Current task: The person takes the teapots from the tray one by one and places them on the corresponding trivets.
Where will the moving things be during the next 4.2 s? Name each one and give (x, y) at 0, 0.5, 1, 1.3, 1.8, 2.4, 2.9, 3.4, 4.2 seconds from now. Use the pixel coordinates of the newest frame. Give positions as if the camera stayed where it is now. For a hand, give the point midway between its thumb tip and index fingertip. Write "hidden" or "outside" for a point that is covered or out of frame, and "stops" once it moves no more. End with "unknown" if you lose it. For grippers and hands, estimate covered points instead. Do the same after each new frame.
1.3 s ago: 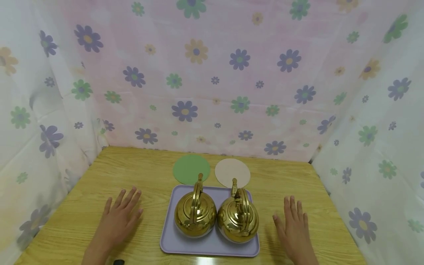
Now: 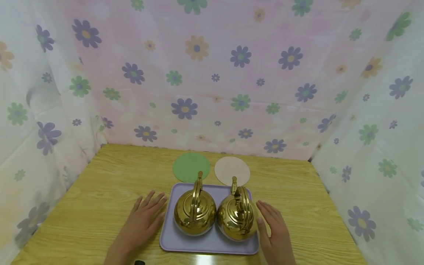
gold metal teapot: (237, 217) (237, 217) (237, 217) (237, 217) (236, 215) (236, 214) (235, 211) (235, 208) (234, 205)
right hand: (253, 209) (246, 206) (245, 201) (245, 199) (240, 201) (239, 200) (237, 194) (237, 192) (236, 190)

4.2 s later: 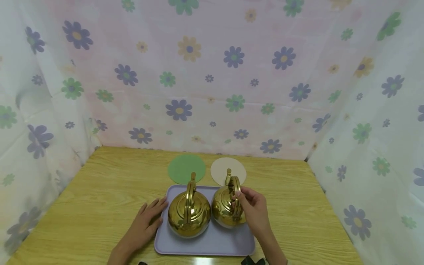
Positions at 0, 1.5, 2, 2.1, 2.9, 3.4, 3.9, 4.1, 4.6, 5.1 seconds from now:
gold metal teapot: (229, 206) (229, 204) (230, 203) (231, 202) (234, 198) (232, 194) (231, 190) (231, 189) (229, 186) (229, 183)
right hand: (231, 191) (229, 189) (231, 187) (232, 187) (234, 181) (233, 177) (232, 172) (231, 171) (230, 168) (231, 166)

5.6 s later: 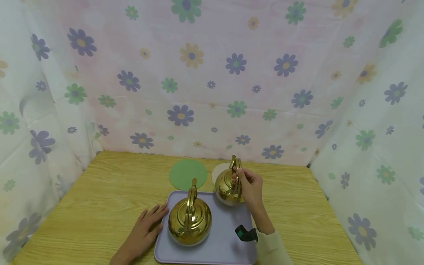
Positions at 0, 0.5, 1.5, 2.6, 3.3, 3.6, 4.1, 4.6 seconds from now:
gold metal teapot: (231, 187) (229, 182) (230, 175) stops
right hand: (232, 169) (229, 164) (231, 156) (229, 156) (231, 156) (235, 160) (222, 180) (201, 197)

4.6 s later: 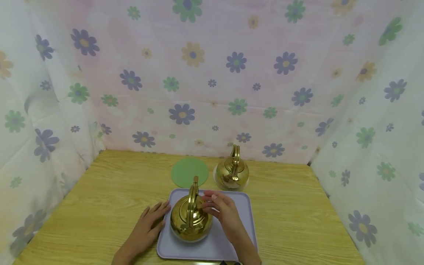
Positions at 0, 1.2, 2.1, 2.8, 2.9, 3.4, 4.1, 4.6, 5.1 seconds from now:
gold metal teapot: (191, 217) (190, 217) (190, 216) (192, 210) (192, 209) (194, 203) (192, 199) (191, 196) (192, 191)
right hand: (203, 194) (185, 200) (181, 199) (186, 196) (186, 195) (189, 190) (187, 185) (185, 181) (185, 177)

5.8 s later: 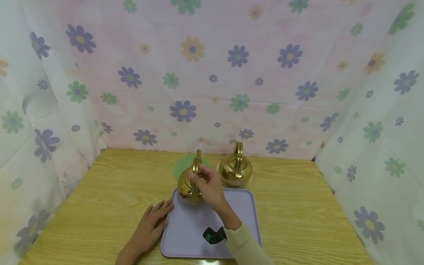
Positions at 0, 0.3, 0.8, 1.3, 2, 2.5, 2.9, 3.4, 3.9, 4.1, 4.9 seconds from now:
gold metal teapot: (193, 185) (194, 184) (193, 181) (192, 179) (191, 178) (192, 177) (191, 176) (191, 170) stops
right hand: (186, 171) (185, 168) (185, 165) (185, 161) (185, 158) (185, 157) (184, 154) (184, 151) stops

